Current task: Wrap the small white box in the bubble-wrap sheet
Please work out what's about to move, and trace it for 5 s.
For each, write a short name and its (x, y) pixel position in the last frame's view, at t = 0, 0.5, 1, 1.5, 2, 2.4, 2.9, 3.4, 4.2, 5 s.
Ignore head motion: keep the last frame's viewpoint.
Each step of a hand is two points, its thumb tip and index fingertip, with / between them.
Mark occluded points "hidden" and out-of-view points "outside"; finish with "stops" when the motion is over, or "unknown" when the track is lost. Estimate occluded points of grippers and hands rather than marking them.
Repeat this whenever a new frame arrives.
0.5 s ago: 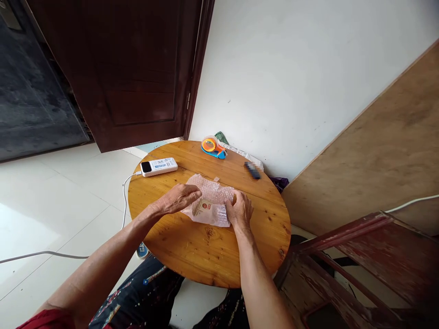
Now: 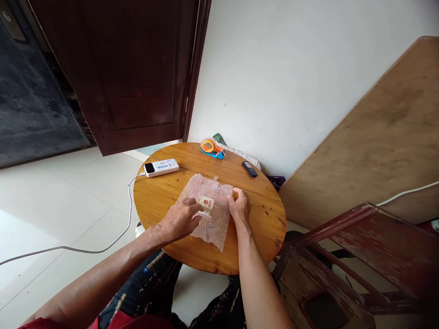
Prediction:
small white box with red logo: (206, 205) (206, 205) (206, 205) (241, 191) (254, 201) stops
left hand: (199, 217)/(205, 212) (206, 230)/(201, 197) (208, 231)/(201, 196) (208, 232)/(199, 197) (210, 229)/(201, 197) (210, 236)/(205, 209) (204, 242)/(204, 220) (201, 242)/(204, 223) (199, 240)/(203, 220) (216, 250)/(218, 229)
right hand: (231, 196)/(232, 189) (234, 194)/(234, 189) (232, 193)/(234, 185) (237, 197)/(240, 190) (216, 193)/(213, 187) (211, 195)/(210, 190) (213, 195)/(213, 187) (218, 193)/(215, 187) (222, 192)/(216, 188) (230, 189)/(228, 183)

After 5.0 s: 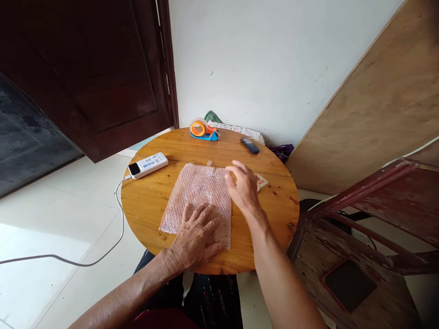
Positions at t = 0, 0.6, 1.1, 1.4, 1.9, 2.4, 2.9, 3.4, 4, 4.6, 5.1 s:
pink bubble-wrap sheet: (200, 201) (200, 201) (200, 201) (200, 201) (200, 201) (199, 203) (200, 191) (205, 187) (211, 192) (208, 191) (205, 192)
small white box with red logo: (261, 183) (233, 180) (202, 198) (202, 198) (202, 198) (203, 198) (204, 197) (204, 197) (205, 202) (202, 202) (199, 202)
left hand: (221, 246)/(221, 221) (210, 248)/(209, 226) (199, 245)/(201, 227) (193, 242)/(197, 235) (188, 234)/(190, 239) (185, 231)/(186, 237) (185, 217)/(190, 220) (191, 190)/(195, 183) (198, 195)/(202, 197) (201, 195)/(206, 195) (188, 187)/(187, 182)
right hand: (229, 174)/(225, 168) (233, 186)/(233, 172) (208, 205)/(203, 188) (208, 206)/(202, 190) (210, 206)/(202, 188) (210, 205)/(203, 190) (218, 200)/(213, 182) (210, 192)/(209, 195) (211, 196)/(213, 200) (209, 203)/(208, 199) (215, 202)/(201, 200)

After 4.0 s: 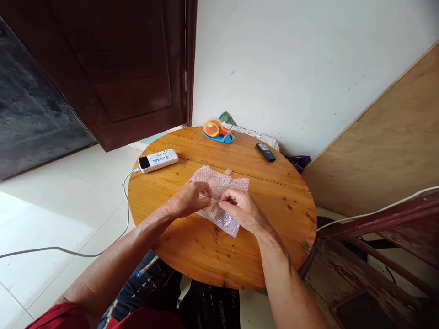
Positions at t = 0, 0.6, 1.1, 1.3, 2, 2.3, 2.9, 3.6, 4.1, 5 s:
pink bubble-wrap sheet: (219, 196) (216, 195) (213, 196) (209, 194) (210, 192) (218, 193) (224, 198) (219, 197) (214, 192) (214, 194)
left hand: (206, 199)/(209, 201) (208, 199)/(213, 199) (196, 188)/(195, 183) (184, 194)/(176, 179) (189, 193)/(187, 194) (202, 195)/(201, 195) (208, 206)/(208, 207) (210, 207)/(208, 201) (214, 206)/(211, 201) (208, 212)/(209, 187)
right hand: (219, 201)/(221, 206) (216, 209)/(215, 204) (222, 209)/(208, 204) (217, 205)/(208, 205) (210, 208)/(202, 203) (209, 207)/(202, 204) (236, 213)/(239, 199) (227, 204)/(232, 189) (216, 202)/(216, 190) (228, 205)/(226, 190)

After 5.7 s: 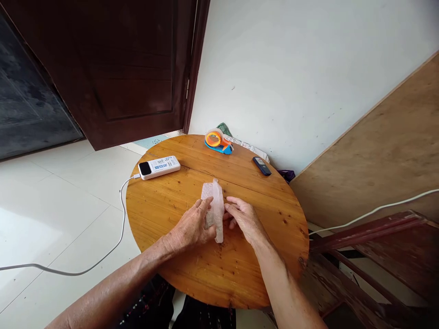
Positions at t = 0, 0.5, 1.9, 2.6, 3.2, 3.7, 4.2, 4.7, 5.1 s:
pink bubble-wrap sheet: (214, 207) (214, 206) (218, 230) (217, 212) (215, 209) (218, 208) (217, 207) stops
left hand: (212, 228)/(214, 198) (212, 229)/(217, 198) (211, 226)/(212, 222) (213, 213)/(206, 212) (217, 212)/(213, 194) (217, 213)/(211, 185) (218, 208)/(213, 182) (215, 201)/(211, 185) (215, 202)/(212, 183)
right hand: (223, 204)/(225, 197) (215, 196)/(219, 194) (223, 236)/(219, 235) (218, 206)/(219, 209) (218, 197)/(217, 193) (223, 192)/(225, 182) (224, 195)/(223, 187) (223, 201)/(217, 195) (224, 203)/(215, 196)

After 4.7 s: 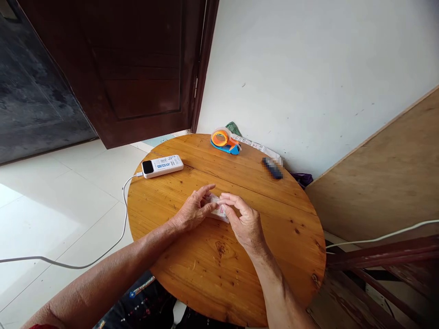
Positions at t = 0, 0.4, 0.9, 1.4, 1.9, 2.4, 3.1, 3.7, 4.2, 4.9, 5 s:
left hand: (218, 204)/(215, 187) (217, 205)/(216, 185) (214, 204)/(216, 187) (216, 203)/(216, 187) (215, 203)/(216, 187) (209, 205)/(214, 188) (214, 210)/(220, 204) (210, 206)/(216, 198) (207, 201)/(209, 192) (217, 213)/(212, 187) (217, 211)/(212, 187)
right hand: (225, 204)/(219, 197) (226, 206)/(217, 199) (231, 204)/(226, 192) (222, 205)/(216, 201) (226, 204)/(223, 194) (223, 205)/(222, 194) (234, 201)/(230, 193) (242, 198)/(240, 191) (229, 213)/(227, 201) (230, 210)/(229, 209) (227, 214)/(225, 210)

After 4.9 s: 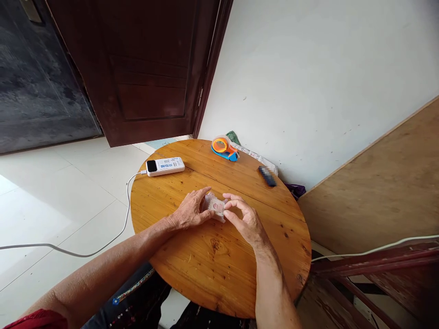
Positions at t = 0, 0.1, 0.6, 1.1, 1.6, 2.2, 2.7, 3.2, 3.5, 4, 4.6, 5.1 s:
pink bubble-wrap sheet: (215, 207) (214, 206) (215, 209) (214, 207) (218, 213) (220, 215) (216, 216) (219, 216) (218, 213) (219, 211) (212, 207) (212, 206)
small white box with red logo: (215, 207) (214, 206) (215, 210) (214, 208) (215, 217) (215, 222) (213, 225) (208, 230) (210, 225) (209, 224) (208, 224) (211, 220)
left hand: (213, 212)/(210, 188) (213, 211)/(210, 188) (214, 216)/(214, 189) (215, 213)/(213, 189) (217, 226)/(219, 190) (218, 217)/(217, 211) (213, 212)/(221, 195) (204, 193)/(212, 186) (205, 197)/(212, 184) (210, 201)/(206, 192) (195, 183)/(192, 190) (192, 189)/(190, 175)
right hand: (225, 210)/(224, 210) (223, 214)/(221, 210) (229, 204)/(226, 207) (224, 206)/(221, 210) (246, 198)/(240, 196) (251, 195)/(249, 196) (222, 201)/(225, 208) (243, 195)/(238, 204) (237, 195)/(231, 196) (227, 201)/(224, 199) (236, 197)/(235, 201) (237, 201)/(239, 197)

